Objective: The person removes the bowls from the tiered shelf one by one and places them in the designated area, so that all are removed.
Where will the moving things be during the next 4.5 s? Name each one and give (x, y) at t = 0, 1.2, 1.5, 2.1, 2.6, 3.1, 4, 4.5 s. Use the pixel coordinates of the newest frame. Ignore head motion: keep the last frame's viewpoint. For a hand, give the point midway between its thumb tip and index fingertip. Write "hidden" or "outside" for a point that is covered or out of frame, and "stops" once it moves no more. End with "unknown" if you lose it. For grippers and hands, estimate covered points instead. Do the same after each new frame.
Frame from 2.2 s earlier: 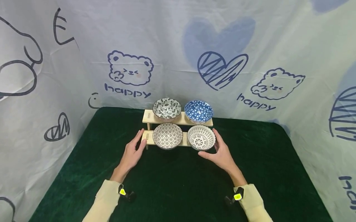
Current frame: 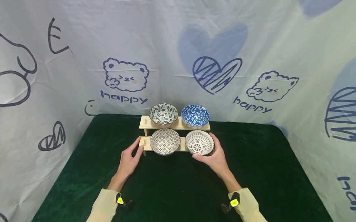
white bowl with radial pattern: (199, 142) (211, 145) (216, 145) (223, 143) (223, 136) (223, 133) stops
right hand: (200, 141) (210, 144) (215, 143) (222, 142) (222, 135) (222, 133) (223, 132) (225, 134)

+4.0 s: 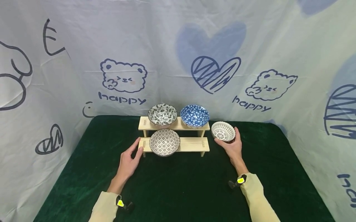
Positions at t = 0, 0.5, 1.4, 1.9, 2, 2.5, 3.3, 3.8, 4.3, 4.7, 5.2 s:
right hand: (223, 131) (225, 134) (219, 144) (210, 144) (208, 144) (198, 144) (181, 142) (172, 141) (168, 140) stops

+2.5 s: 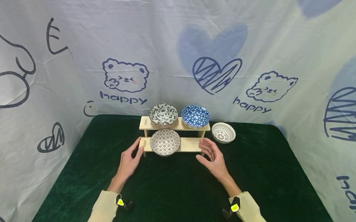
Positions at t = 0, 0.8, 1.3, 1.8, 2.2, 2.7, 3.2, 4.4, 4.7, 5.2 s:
brown lattice-patterned bowl: (165, 142) (165, 142) (165, 142) (166, 142) (165, 142) (164, 144) (167, 146) (189, 148) (196, 147) (205, 148)
right hand: (198, 145) (182, 142) (173, 141) (169, 140) (168, 140) (167, 141) (170, 144) (191, 146) (197, 145) (206, 146)

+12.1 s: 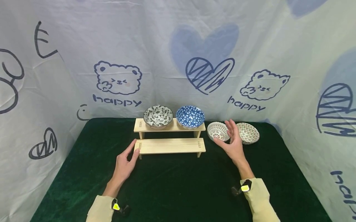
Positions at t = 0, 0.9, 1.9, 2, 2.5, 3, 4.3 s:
blue patterned bowl: (190, 117) (190, 117) (190, 117) (191, 117) (191, 118) (198, 120) (224, 141)
right hand: (219, 127) (197, 120) (192, 117) (192, 117) (192, 117) (198, 120) (224, 141)

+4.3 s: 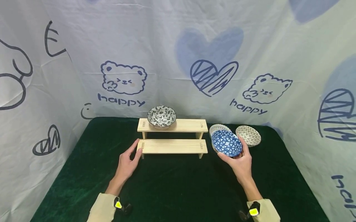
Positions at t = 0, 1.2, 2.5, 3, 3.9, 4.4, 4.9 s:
blue patterned bowl: (226, 143) (228, 157) stops
right hand: (226, 143) (227, 154) (229, 157) (229, 157) (235, 145) (219, 139) (201, 136)

